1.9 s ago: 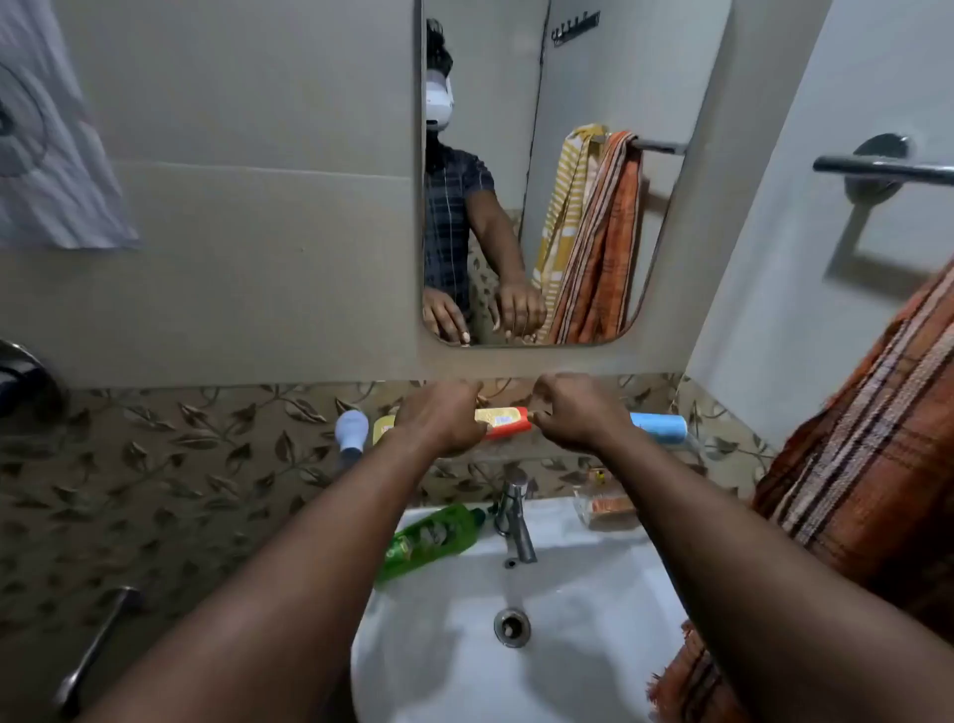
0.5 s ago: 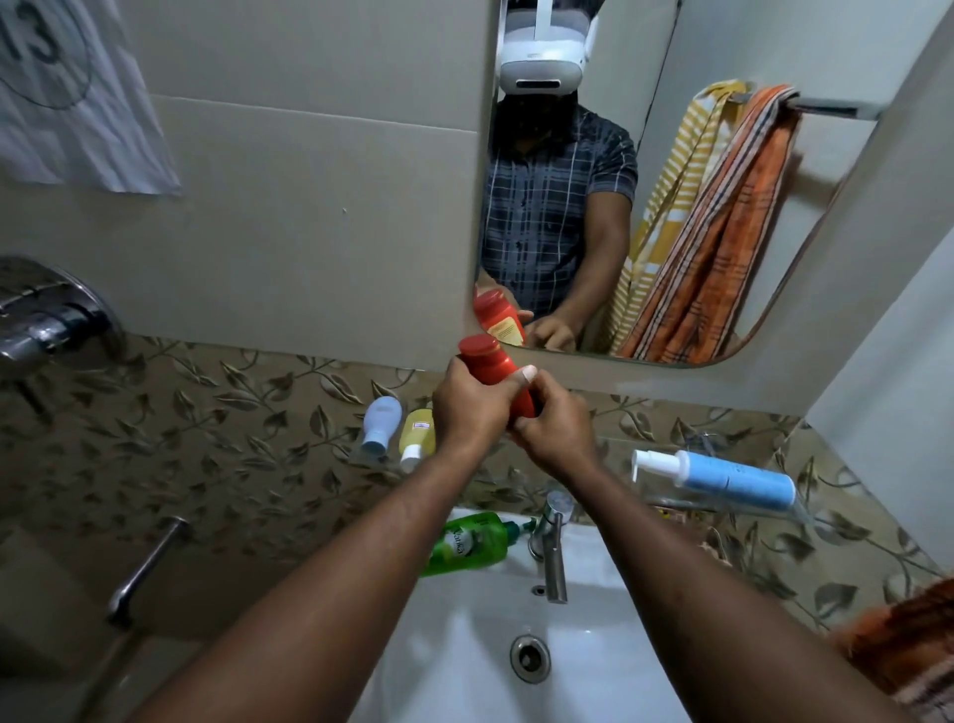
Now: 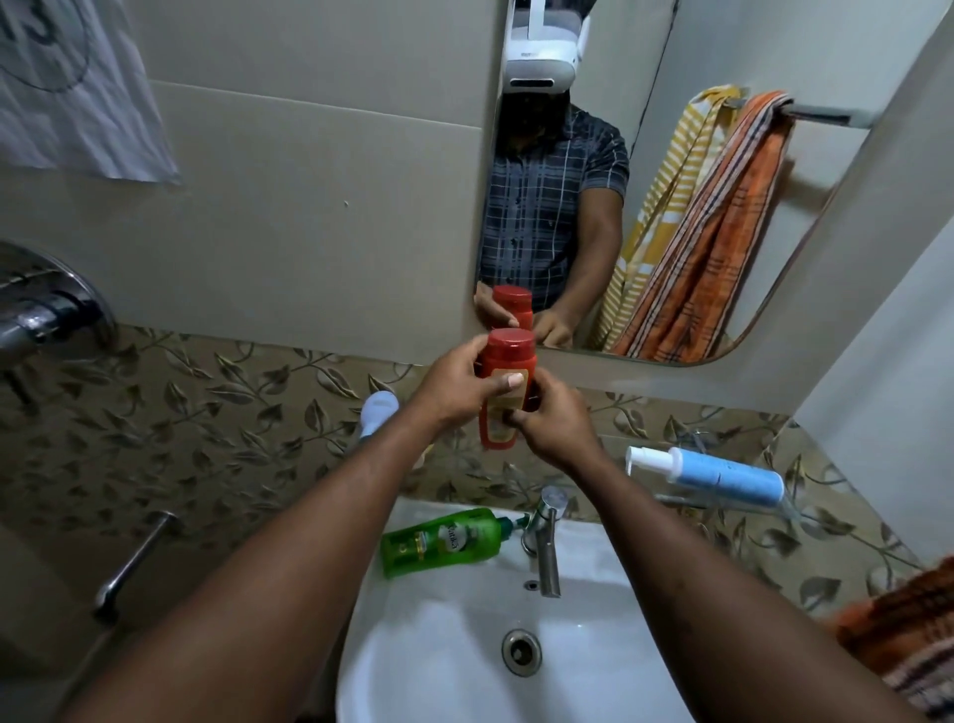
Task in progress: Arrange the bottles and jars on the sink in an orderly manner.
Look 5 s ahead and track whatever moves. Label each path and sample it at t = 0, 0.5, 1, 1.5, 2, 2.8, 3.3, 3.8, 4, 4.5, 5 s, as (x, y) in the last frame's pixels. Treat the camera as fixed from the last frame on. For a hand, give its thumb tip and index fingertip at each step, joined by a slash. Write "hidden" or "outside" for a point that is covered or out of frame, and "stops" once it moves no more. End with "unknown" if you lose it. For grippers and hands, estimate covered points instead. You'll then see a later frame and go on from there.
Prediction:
small lavender squeeze bottle: (377, 413) (377, 413) (377, 413) (377, 413) (380, 411) (380, 408) (378, 388) (380, 389) stops
small yellow squeeze bottle: (413, 433) (413, 433) (413, 433) (413, 433) (405, 431) (404, 440) (409, 420) (409, 400) (416, 402) stops
left hand: (520, 378)/(512, 346) (491, 396)/(483, 362) (488, 396)/(480, 366) (430, 380)/(432, 352) (379, 417)/(382, 399) (398, 426)/(365, 417) (386, 409)/(364, 395) (388, 416)/(369, 400) (388, 418)/(373, 402) (390, 428)/(371, 398) (421, 457)/(410, 452)
right hand: (503, 415)/(510, 375) (493, 413)/(502, 377) (489, 416)/(500, 380) (513, 412)/(530, 406) (387, 436)/(441, 417) (418, 460)/(433, 441) (407, 456)/(422, 432) (400, 425)/(424, 408) (406, 428)/(426, 411) (416, 435)/(448, 391) (448, 465)/(453, 448)

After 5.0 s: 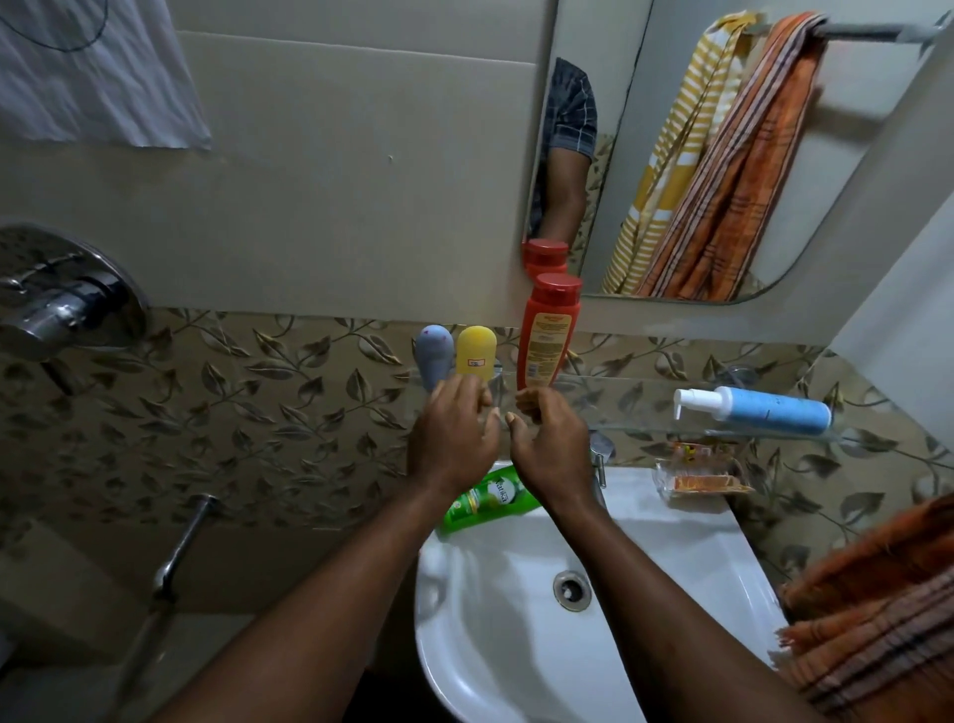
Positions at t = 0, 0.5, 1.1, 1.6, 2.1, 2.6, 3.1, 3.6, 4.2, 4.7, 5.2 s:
light blue pump bottle: (760, 408) (760, 408) (741, 408) (745, 363) (752, 358) stops
green pump bottle: (493, 498) (493, 498) (493, 498) (493, 498) (493, 498) (493, 498) (493, 498) (502, 495) (497, 556) (658, 468) (836, 363)
left hand: (490, 413)/(483, 409) (631, 403)/(632, 391) (685, 410)/(662, 375) (765, 357)/(736, 335) (770, 360)/(733, 341) (698, 407)/(687, 421) (523, 490)/(523, 489) (476, 520)/(464, 492) (486, 596)/(464, 579) (638, 539)/(632, 491) (790, 412)/(777, 393)
right hand: (514, 420)/(518, 402) (709, 410)/(715, 392) (751, 428)/(749, 387) (744, 371)/(748, 349) (751, 385)/(767, 342) (688, 445)/(681, 433) (551, 505)/(547, 500) (518, 527)/(526, 515) (527, 533)/(546, 535) (624, 504)/(648, 485) (806, 394)/(840, 368)

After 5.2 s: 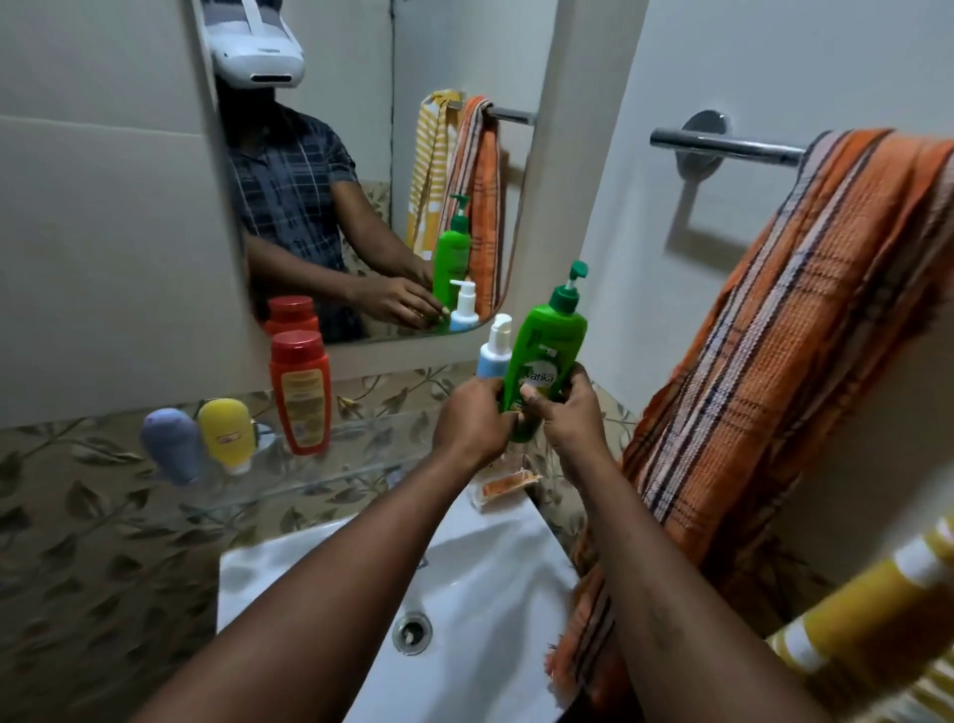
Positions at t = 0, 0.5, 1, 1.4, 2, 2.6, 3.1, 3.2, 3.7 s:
left hand: (519, 410)/(510, 395) (501, 396)/(486, 399) (503, 399)/(487, 373) (493, 402)/(477, 376) (499, 411)/(471, 383) (476, 443)/(464, 417) (463, 512)/(470, 488) (463, 537)/(469, 510) (597, 495)/(600, 482)
right hand: (525, 392)/(543, 366) (532, 387)/(548, 362) (529, 385)/(535, 360) (521, 381)/(529, 359) (525, 402)/(548, 385) (506, 446)/(509, 433) (489, 511)/(492, 507) (484, 543)/(488, 540) (601, 537)/(598, 536)

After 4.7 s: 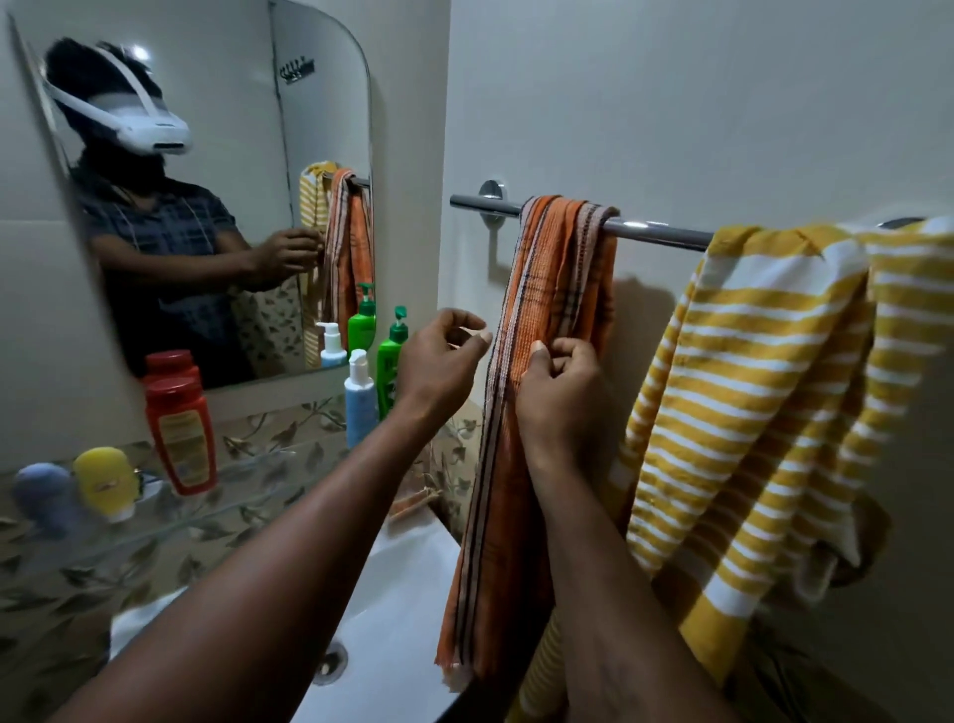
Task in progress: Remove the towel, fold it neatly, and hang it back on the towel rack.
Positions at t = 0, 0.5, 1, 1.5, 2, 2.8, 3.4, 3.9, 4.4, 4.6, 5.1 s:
orange plaid towel: (525, 417) (512, 429) (480, 438) (449, 472) (427, 660) outside outside outside outside outside outside
left hand: (486, 327)/(482, 327) (523, 317)/(515, 319) (509, 261)/(498, 291) (372, 472)/(384, 484) (190, 635)/(202, 664) (200, 617)/(259, 636) (258, 674)/(253, 690) outside/(365, 701) (313, 688)/(305, 672) outside/(380, 722) (336, 690)/(354, 676)
right hand: (546, 339)/(554, 340) (555, 315)/(572, 319) (506, 325)/(497, 333) (429, 451)/(429, 464) (343, 630)/(318, 638) outside outside (340, 696)/(366, 702) (446, 680)/(441, 697) (372, 697)/(376, 693) (444, 703)/(430, 702)

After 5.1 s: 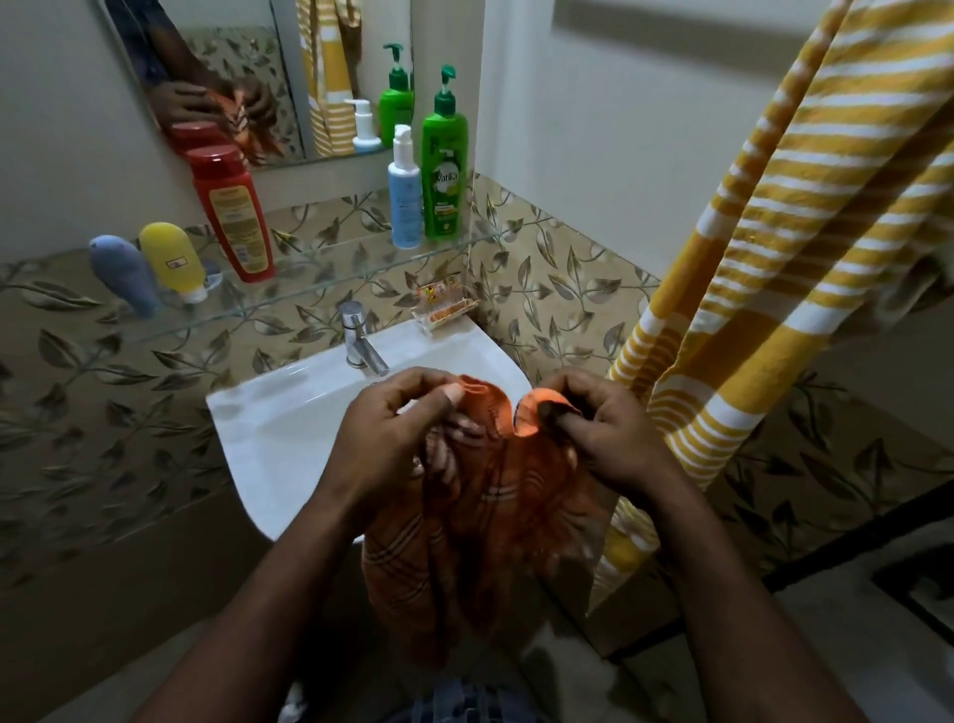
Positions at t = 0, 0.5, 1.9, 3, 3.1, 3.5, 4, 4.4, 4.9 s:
orange plaid towel: (470, 507) (443, 526) (485, 517) (463, 554) (458, 562) (475, 577) (487, 600) (524, 527) (518, 512)
left hand: (454, 391)/(464, 386) (445, 400)/(449, 402) (468, 406)/(464, 411) (471, 424)/(474, 422) (466, 438)/(450, 428) (420, 502)/(410, 507) (477, 476)/(459, 478) (475, 463)/(482, 463) (466, 465)/(460, 473)
right hand: (538, 410)/(527, 408) (519, 397)/(518, 390) (506, 389)/(502, 384) (455, 471)/(455, 458) (459, 461)/(470, 460) (553, 408)/(569, 415) (495, 458)/(516, 454) (549, 411)/(547, 374) (554, 365)/(562, 370)

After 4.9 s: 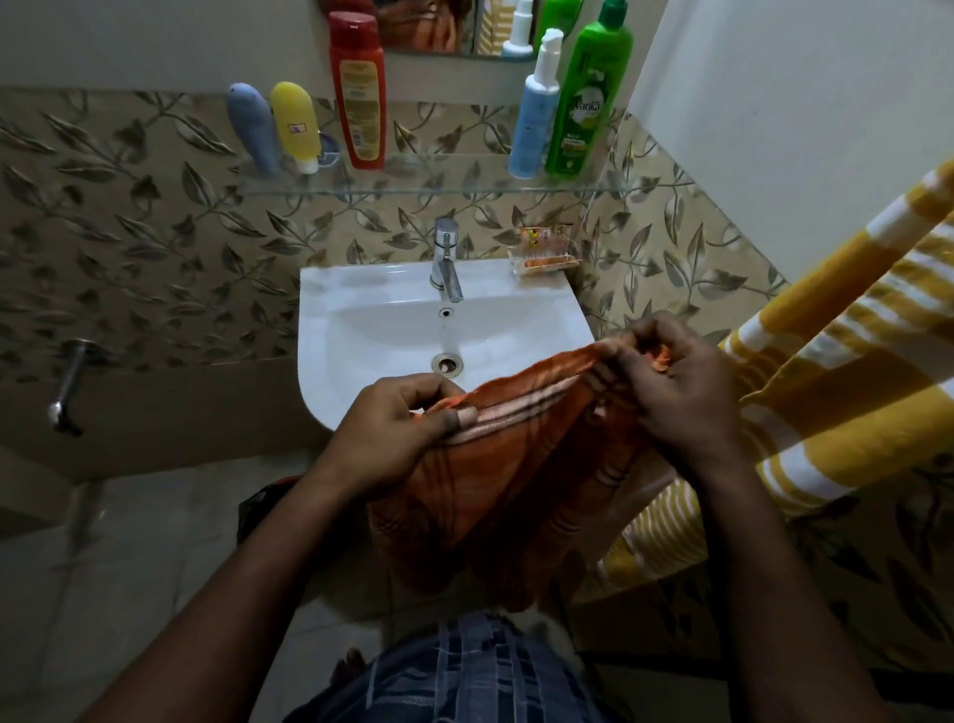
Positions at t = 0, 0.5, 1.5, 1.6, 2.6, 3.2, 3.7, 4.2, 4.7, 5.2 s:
orange plaid towel: (507, 477) (483, 486) (490, 463) (479, 463) (458, 499) (471, 460) (443, 487) (456, 480) (453, 501) (457, 501)
left hand: (473, 410)/(466, 417) (506, 399)/(487, 398) (407, 369)/(425, 367) (422, 359)/(440, 361) (478, 373)/(468, 368) (370, 369)/(385, 348) (412, 383)/(423, 374) (348, 354)/(379, 348) (467, 402)/(482, 392) (449, 433)/(495, 399)
right hand: (605, 341)/(616, 353) (531, 373)/(536, 377) (564, 353)/(574, 360) (531, 377)/(551, 358) (492, 381)/(519, 386) (528, 369)/(548, 352) (487, 391)/(512, 397) (463, 435)/(494, 439) (466, 413)/(486, 404) (457, 402)/(495, 392)

